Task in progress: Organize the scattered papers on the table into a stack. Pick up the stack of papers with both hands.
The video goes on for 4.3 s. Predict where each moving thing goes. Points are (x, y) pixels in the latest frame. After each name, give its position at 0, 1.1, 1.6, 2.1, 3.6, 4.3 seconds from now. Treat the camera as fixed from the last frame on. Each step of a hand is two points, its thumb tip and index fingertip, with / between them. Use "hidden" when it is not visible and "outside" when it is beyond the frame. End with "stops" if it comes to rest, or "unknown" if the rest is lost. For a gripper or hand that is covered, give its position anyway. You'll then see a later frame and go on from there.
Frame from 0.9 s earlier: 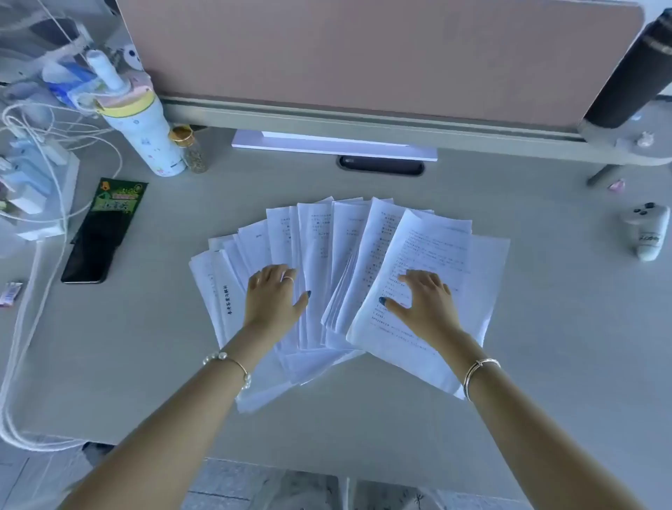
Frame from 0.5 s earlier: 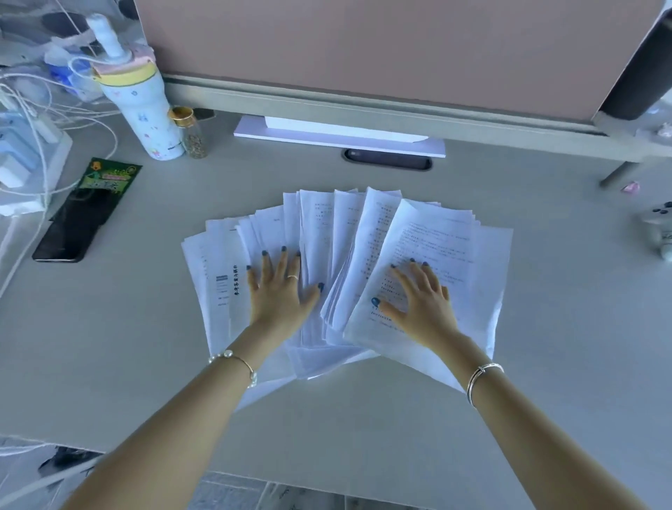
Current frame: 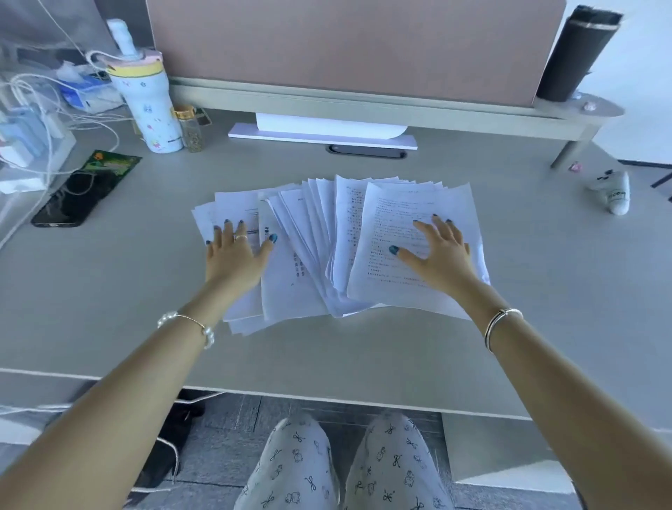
stack of white printed papers: (344, 250) (361, 250) (352, 251) (351, 253) (383, 158) (411, 185)
left hand: (271, 238)/(240, 222) (329, 232)/(298, 205) (307, 241)/(265, 204) (318, 248)/(285, 202) (340, 227)/(329, 213) (357, 249)/(352, 241)
right hand: (396, 249)/(415, 220) (378, 255)/(411, 225) (382, 258)/(392, 247) (378, 263)/(387, 244) (414, 231)/(414, 232) (431, 258)/(435, 254)

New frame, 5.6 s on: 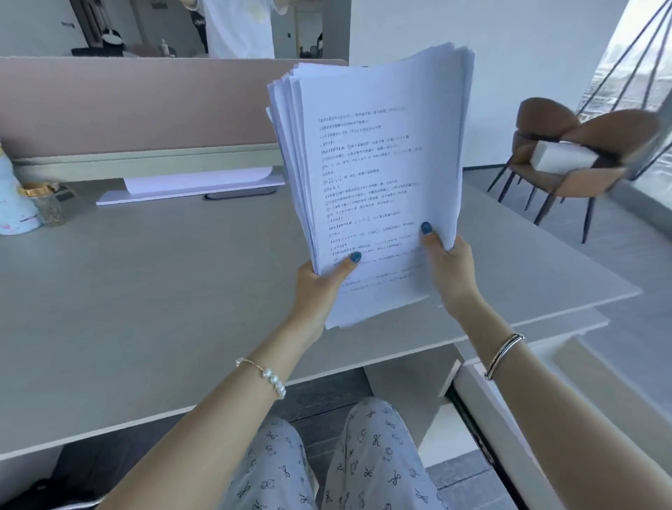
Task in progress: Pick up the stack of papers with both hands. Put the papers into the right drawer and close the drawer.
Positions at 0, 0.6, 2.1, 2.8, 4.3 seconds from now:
stack of white printed papers: (376, 184) (610, 323) (604, 453) stops
grey desk drawer: (572, 421) (572, 421) (572, 421) outside (578, 373)
left hand: (359, 253)/(353, 249) (556, 292)/(536, 278) (554, 310)/(540, 294) stops
right hand: (427, 227)/(419, 239) (670, 353)/(655, 366) (633, 449)/(653, 419) outside (537, 392)/(608, 365)

